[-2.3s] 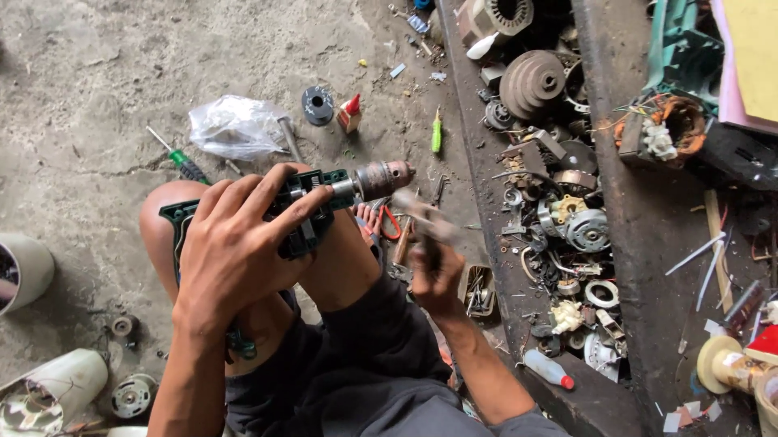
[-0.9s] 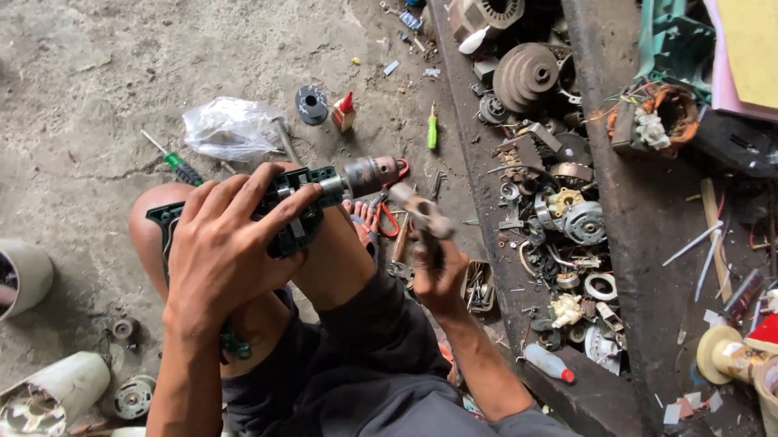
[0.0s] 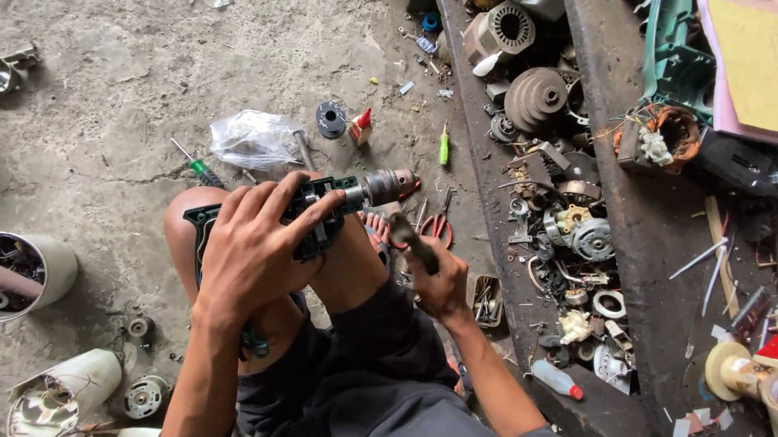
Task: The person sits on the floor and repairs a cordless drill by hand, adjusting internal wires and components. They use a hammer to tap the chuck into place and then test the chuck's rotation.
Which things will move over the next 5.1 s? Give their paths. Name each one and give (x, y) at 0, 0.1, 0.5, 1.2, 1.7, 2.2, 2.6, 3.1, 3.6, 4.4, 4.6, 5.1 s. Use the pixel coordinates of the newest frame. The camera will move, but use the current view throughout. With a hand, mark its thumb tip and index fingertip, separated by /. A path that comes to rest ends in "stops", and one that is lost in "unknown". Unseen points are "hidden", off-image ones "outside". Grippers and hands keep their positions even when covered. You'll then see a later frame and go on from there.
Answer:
opened green drill: (304, 216) (304, 214) (302, 223) (304, 200) (313, 208) (301, 225) (305, 228) (305, 221) (298, 220) (304, 229) (300, 238) (298, 240)
metal-handled hammer: (416, 245) (415, 232) (425, 257) (433, 257) (445, 272) stops
left hand: (310, 239)/(338, 187) (310, 237)/(338, 186) (309, 244)/(323, 184) (310, 227)/(326, 160) (336, 237)/(320, 158) (323, 244)/(332, 186) (326, 249)/(334, 190) (326, 247)/(332, 187) (326, 240)/(332, 186) (328, 251)/(333, 193) (328, 256)/(332, 197) (324, 263)/(328, 201)
right hand: (406, 249)/(412, 244) (411, 242)/(417, 235) (423, 266)/(425, 268) (429, 266)/(435, 256) (419, 215)/(432, 152) (406, 231)/(405, 176) (398, 185)/(395, 195) (391, 215)/(385, 173) (389, 219)/(386, 168) (388, 177)/(405, 211) (405, 222)/(406, 182) (399, 204)/(392, 209)

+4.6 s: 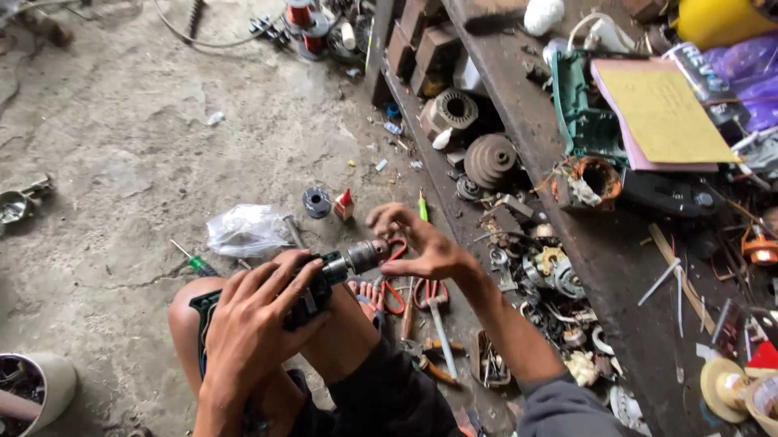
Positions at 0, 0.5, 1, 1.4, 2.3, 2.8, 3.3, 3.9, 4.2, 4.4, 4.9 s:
opened green drill: (292, 296) (291, 301) (301, 303) (300, 306) (321, 266) (285, 282) (291, 287) (298, 279) (299, 283) (299, 282) (299, 276)
left hand: (318, 310)/(315, 258) (315, 318)/(313, 261) (328, 321)/(324, 266) (316, 322)/(314, 276) (344, 280)/(336, 228) (322, 301)/(310, 248) (330, 301)/(317, 249) (330, 301)/(330, 280) (330, 305)/(321, 253) stops
right hand: (382, 272)/(378, 238) (374, 256)/(371, 264) (383, 280)/(365, 244) (383, 275)/(367, 240) (399, 243)/(387, 216) (370, 270)/(355, 217) (375, 250)/(357, 219) (366, 259)/(364, 232) (373, 240)/(374, 243) (373, 225)/(383, 249) (384, 235)/(365, 214)

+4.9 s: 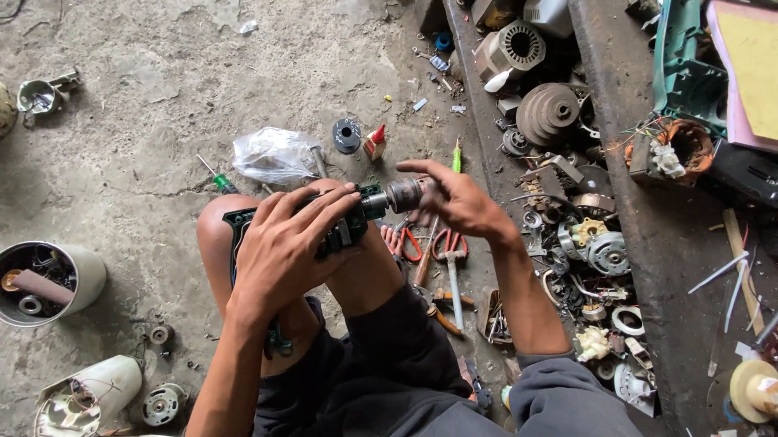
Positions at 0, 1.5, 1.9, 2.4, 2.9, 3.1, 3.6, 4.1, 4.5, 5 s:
opened green drill: (326, 222) (320, 231) (317, 230) (311, 231) (312, 229) (314, 232) (317, 231) (317, 231) (314, 235) (319, 230)
left hand: (348, 255)/(354, 195) (352, 251)/(354, 194) (354, 248)/(358, 192) (357, 235)/(349, 200) stops
right hand: (418, 193)/(400, 168) (416, 189)/(424, 208) (416, 187)/(418, 201) (412, 193)/(408, 204) (409, 192)/(396, 183) (409, 201)/(396, 174) (418, 215)/(407, 190) (414, 216)/(410, 193) (417, 215)/(415, 197) (409, 173)/(421, 211)

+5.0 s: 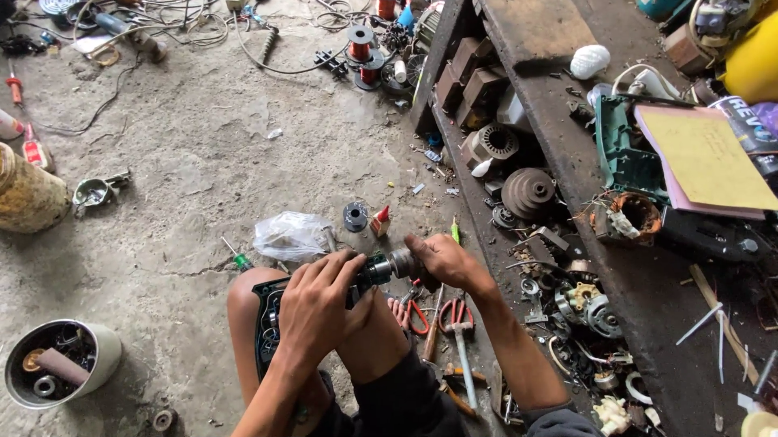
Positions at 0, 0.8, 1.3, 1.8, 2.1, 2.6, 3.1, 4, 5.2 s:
opened green drill: (336, 289) (336, 285) (336, 282) (336, 284) (353, 281) (414, 272) (379, 300) (333, 287) (335, 287)
right hand: (409, 242)/(421, 274) (423, 291)/(430, 250) (415, 270)/(404, 246) (414, 263)/(403, 261) (420, 256)/(423, 278) (437, 301)/(427, 256) (409, 295)/(401, 281) (375, 273)/(378, 243) (396, 286)/(395, 265)

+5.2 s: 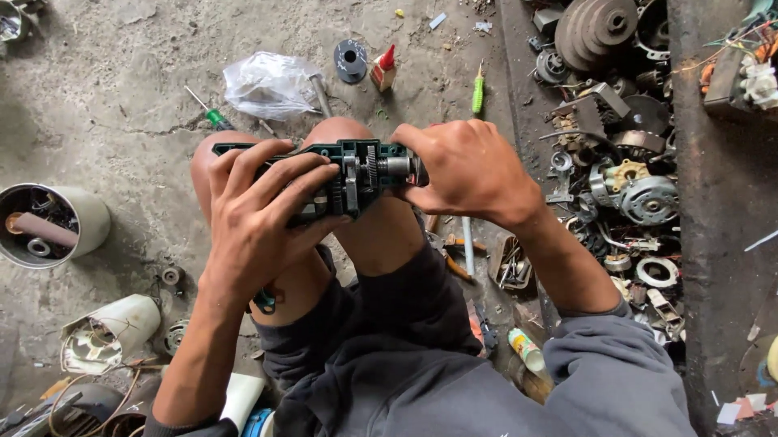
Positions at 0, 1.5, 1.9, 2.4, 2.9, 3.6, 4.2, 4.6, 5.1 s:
opened green drill: (319, 182) (317, 190) (315, 194) (313, 190) (310, 191) (309, 191) (309, 191) (313, 197) (313, 200)
left hand: (343, 212)/(336, 168) (331, 225)/(333, 189) (332, 225)/(337, 173) (332, 225)/(338, 187) (325, 221)/(334, 185) (325, 229)/(325, 194) (329, 229)/(325, 190) (350, 248)/(336, 160) (343, 226)/(350, 153)
right hand: (405, 176)/(405, 147) (411, 195)/(399, 164) (394, 209)/(407, 189) (379, 201)/(385, 148) (372, 186)/(370, 138) (379, 187)/(369, 135) (371, 190)/(360, 139) (377, 188)/(363, 141) (375, 191)/(363, 146)

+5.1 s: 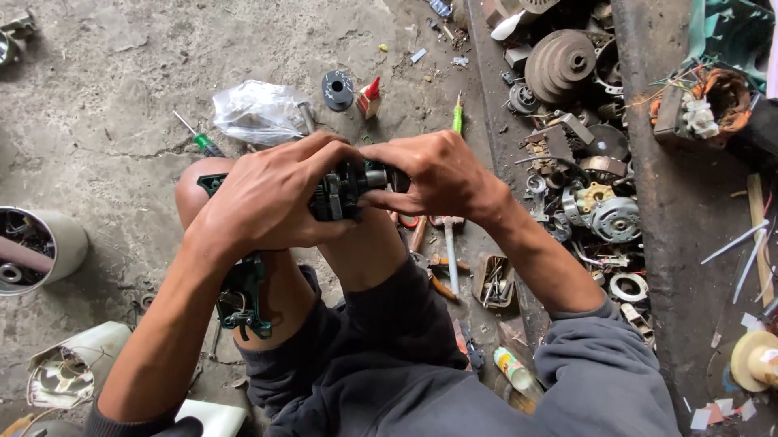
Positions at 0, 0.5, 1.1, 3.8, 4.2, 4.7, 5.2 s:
opened green drill: (310, 198) (315, 199) (289, 217) (186, 286) (240, 217) (227, 213) (231, 219)
black and orange trigger switch: hidden hidden hidden (360, 189) (416, 207) (270, 293) (254, 299)
left hand: (338, 224)/(348, 154) (343, 222)/(354, 156) (145, 308)/(142, 298) (158, 328)/(176, 316) (189, 293)/(219, 280) (188, 283)/(203, 277) (194, 293)/(218, 282)
right hand: (369, 192)/(360, 149) (376, 190)/(368, 155) (402, 211)/(390, 141) (351, 197)/(356, 184) (407, 200)/(405, 193) (260, 312)/(260, 279) (256, 318)/(251, 282)

